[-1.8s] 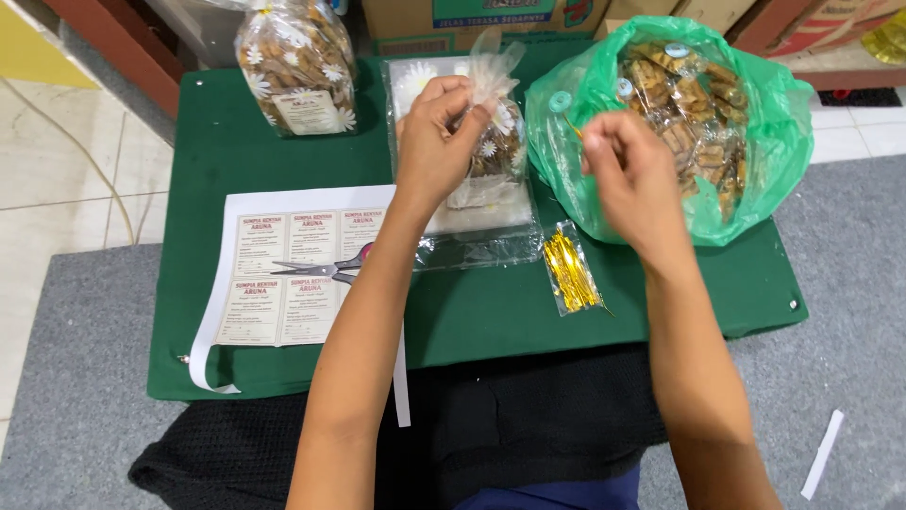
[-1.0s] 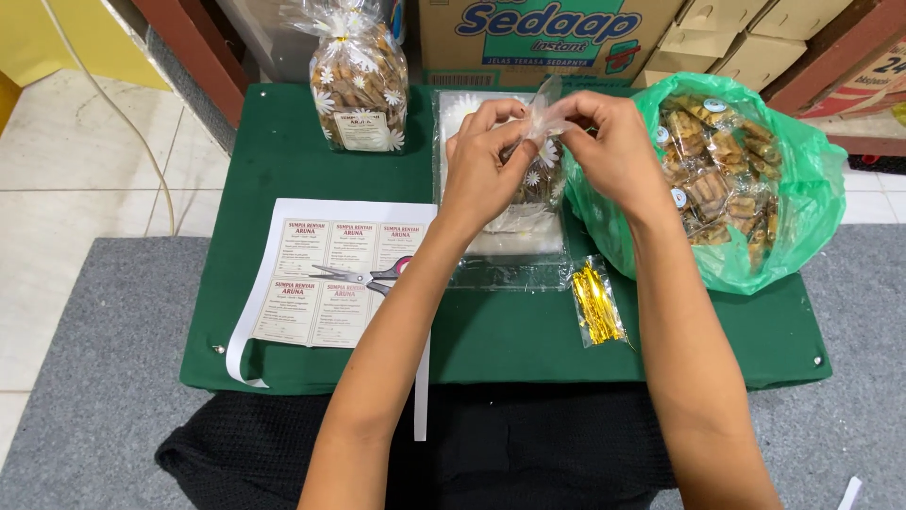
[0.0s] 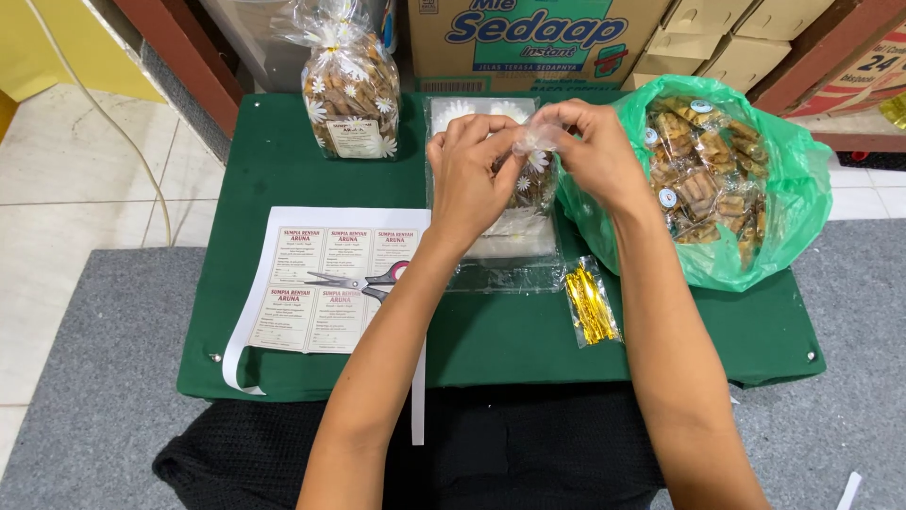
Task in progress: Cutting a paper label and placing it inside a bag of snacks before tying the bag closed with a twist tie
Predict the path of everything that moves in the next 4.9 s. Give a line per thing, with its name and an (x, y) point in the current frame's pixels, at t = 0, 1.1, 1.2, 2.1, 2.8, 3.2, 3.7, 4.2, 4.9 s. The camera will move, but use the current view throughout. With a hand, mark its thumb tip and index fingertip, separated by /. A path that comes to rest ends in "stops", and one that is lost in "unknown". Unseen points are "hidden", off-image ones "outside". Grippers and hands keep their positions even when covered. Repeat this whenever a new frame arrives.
daisy-print clear bag of snacks: (522, 180) (506, 181) (504, 182) (490, 184) (487, 185) (483, 184) (489, 184) (503, 183) (507, 182)
gold twist tie: hidden (513, 143) (510, 142) (505, 138) (484, 127) (483, 131) (491, 134) (506, 138) (507, 137)
left hand: (523, 147)/(530, 145) (503, 138)/(503, 141) (502, 138)/(503, 147) (496, 138)/(491, 153) (486, 131)/(484, 117) (471, 132)/(448, 127) (480, 143)/(461, 143) (498, 139)/(480, 149) (498, 136)/(494, 135)
right hand: (539, 128)/(527, 124) (519, 152)/(523, 168) (519, 150)/(528, 158) (506, 153)/(503, 157) (509, 147)/(494, 139) (500, 144)/(492, 130) (512, 140)/(500, 134) (517, 145)/(535, 158) (525, 136)/(538, 141)

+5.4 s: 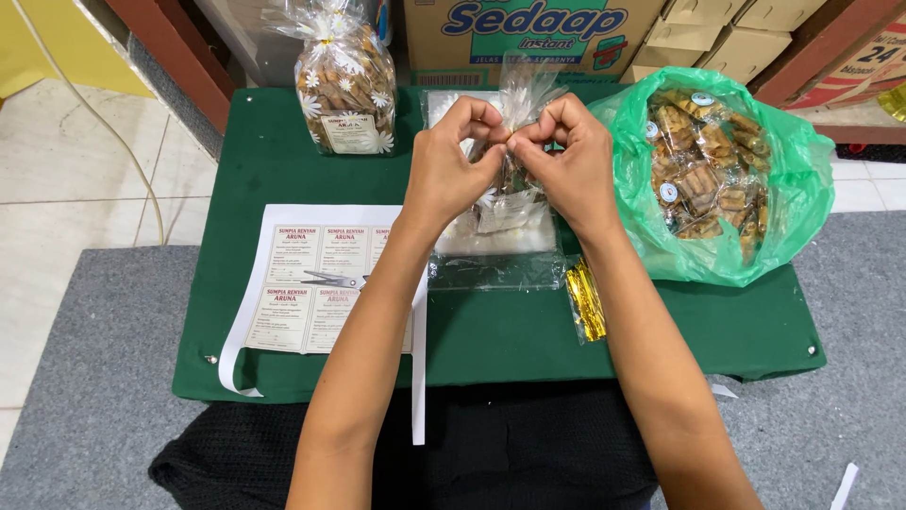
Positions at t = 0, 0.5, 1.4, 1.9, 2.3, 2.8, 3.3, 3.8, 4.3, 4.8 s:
left hand: (501, 147)/(494, 129) (503, 150)/(494, 129) (503, 148)/(496, 133) (494, 143)/(497, 131) (488, 125)/(489, 124) (497, 137)/(495, 129) (492, 141)/(494, 139) (494, 129)/(482, 136) (498, 132)/(492, 146) (500, 134)/(495, 137)
right hand: (515, 140)/(548, 140) (520, 142)/(546, 139) (513, 140)/(546, 138) (527, 144)/(522, 140) (526, 147)/(529, 142) stops

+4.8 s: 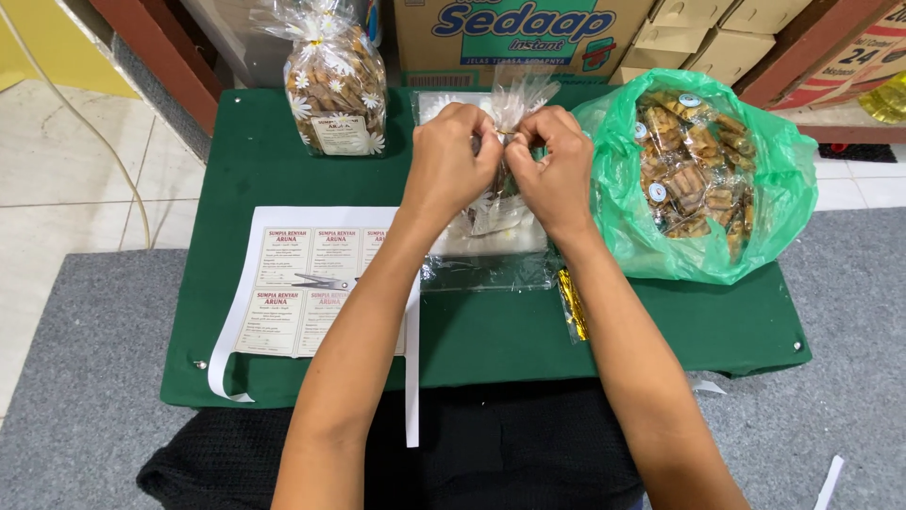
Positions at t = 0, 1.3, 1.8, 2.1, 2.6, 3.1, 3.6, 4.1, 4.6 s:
gold twist tie: (505, 133) (506, 134) (509, 139) (510, 143) (515, 148) (517, 147) (510, 146) stops
left hand: (491, 135)/(486, 138) (487, 134)/(488, 139) (497, 141)/(491, 145) (498, 143)/(496, 145) (504, 142)/(497, 147) (506, 148)/(500, 149) (502, 147)/(504, 150) stops
right hand: (515, 136)/(522, 149) (518, 133)/(557, 120) (521, 136)/(553, 136) (524, 140)/(561, 136) (536, 141)/(563, 149) (535, 135)/(556, 139) (520, 146)/(519, 146) stops

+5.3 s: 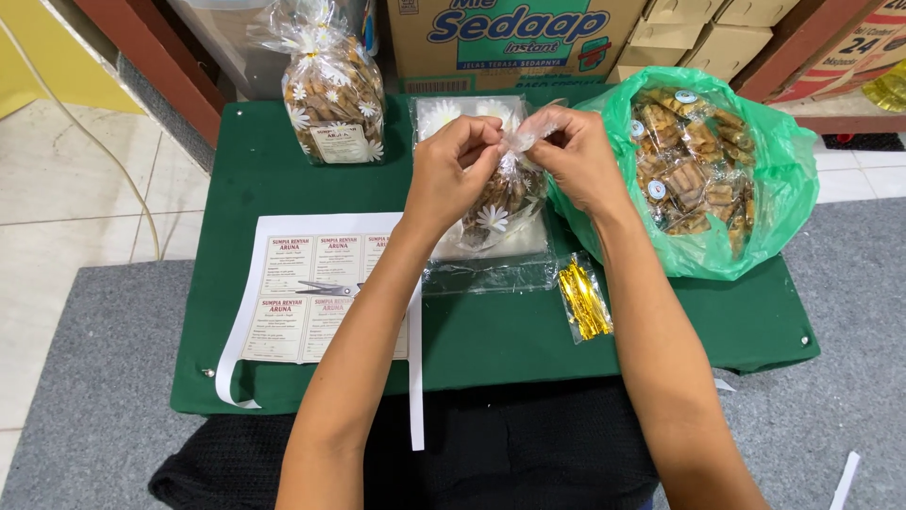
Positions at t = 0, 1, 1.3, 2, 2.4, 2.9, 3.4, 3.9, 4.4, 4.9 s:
left hand: (499, 147)/(496, 141) (486, 149)/(499, 145) (486, 154)/(504, 148) (505, 146)/(509, 145) (502, 147)/(502, 148) (494, 143)/(494, 142) (498, 146)/(499, 143) (501, 147)/(504, 132) (506, 148)/(510, 148) (478, 142)/(504, 117)
right hand: (516, 148)/(518, 139) (511, 144)/(514, 136) (511, 142)/(515, 132) (520, 146)/(545, 127) (510, 140)/(528, 125) (508, 145)/(510, 138) (507, 149)/(508, 149) (501, 153)/(507, 147) (497, 153)/(508, 149) (504, 149)/(508, 148)

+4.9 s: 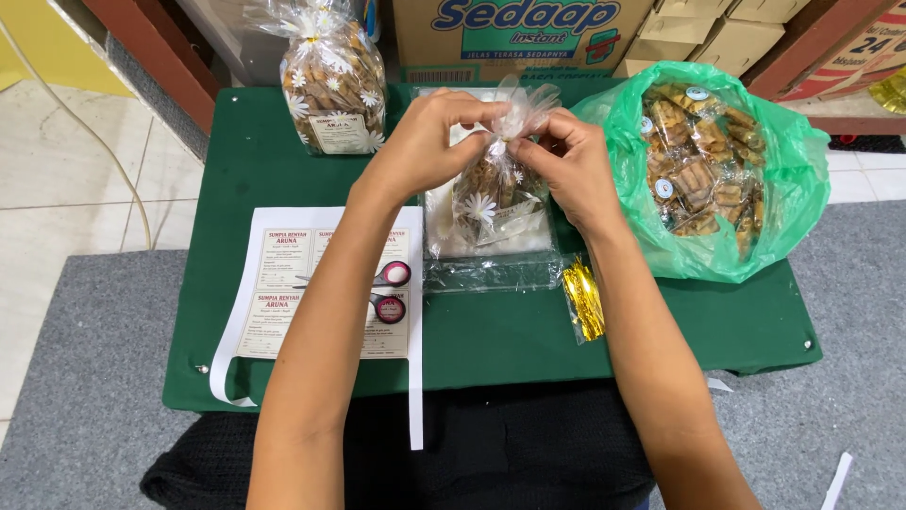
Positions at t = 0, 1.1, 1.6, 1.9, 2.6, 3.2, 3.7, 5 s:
left hand: (484, 136)/(513, 111) (499, 120)/(507, 114) (505, 132)/(507, 117) (507, 139)/(508, 123) (513, 141)/(511, 131) (503, 141)/(506, 134) (501, 137)/(507, 122) (500, 82)/(501, 109)
right hand: (511, 144)/(516, 144) (508, 129)/(514, 133) (517, 133)/(518, 137) (519, 137)/(520, 140) (519, 134)/(520, 136) (526, 134)/(527, 135) (523, 138)/(525, 129) (557, 106)/(562, 99)

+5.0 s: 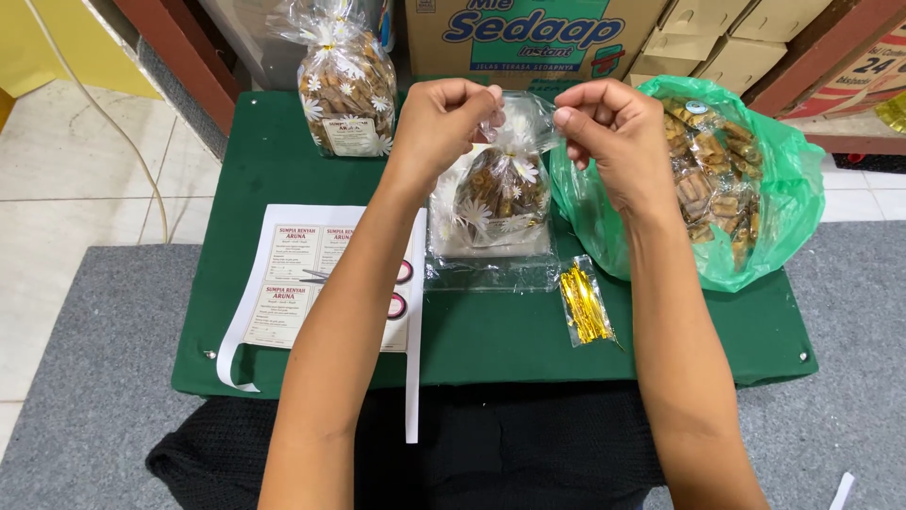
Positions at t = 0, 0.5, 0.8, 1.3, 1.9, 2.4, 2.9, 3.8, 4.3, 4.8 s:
daisy-print clear bag of snacks: (503, 184) (503, 183) (502, 184) (507, 185) (507, 186) (512, 189) (512, 190) (504, 186) (460, 153) (352, 143)
left hand: (500, 90)/(501, 115) (500, 88)/(504, 98) (489, 85)/(496, 94) (487, 138)/(523, 114) (477, 145)/(493, 161) (535, 158)/(532, 140) (506, 167)/(517, 168) (466, 221)/(454, 183) (416, 193)/(400, 153) (291, 160)/(297, 146)
right hand: (554, 113)/(558, 107) (533, 145)/(540, 141) (535, 172)/(542, 169) (572, 150)/(536, 132) (548, 138)/(547, 132) (538, 122)/(558, 90) (538, 93)/(541, 95) (551, 200)/(549, 173) (509, 173)/(511, 153) (398, 160)/(408, 155)

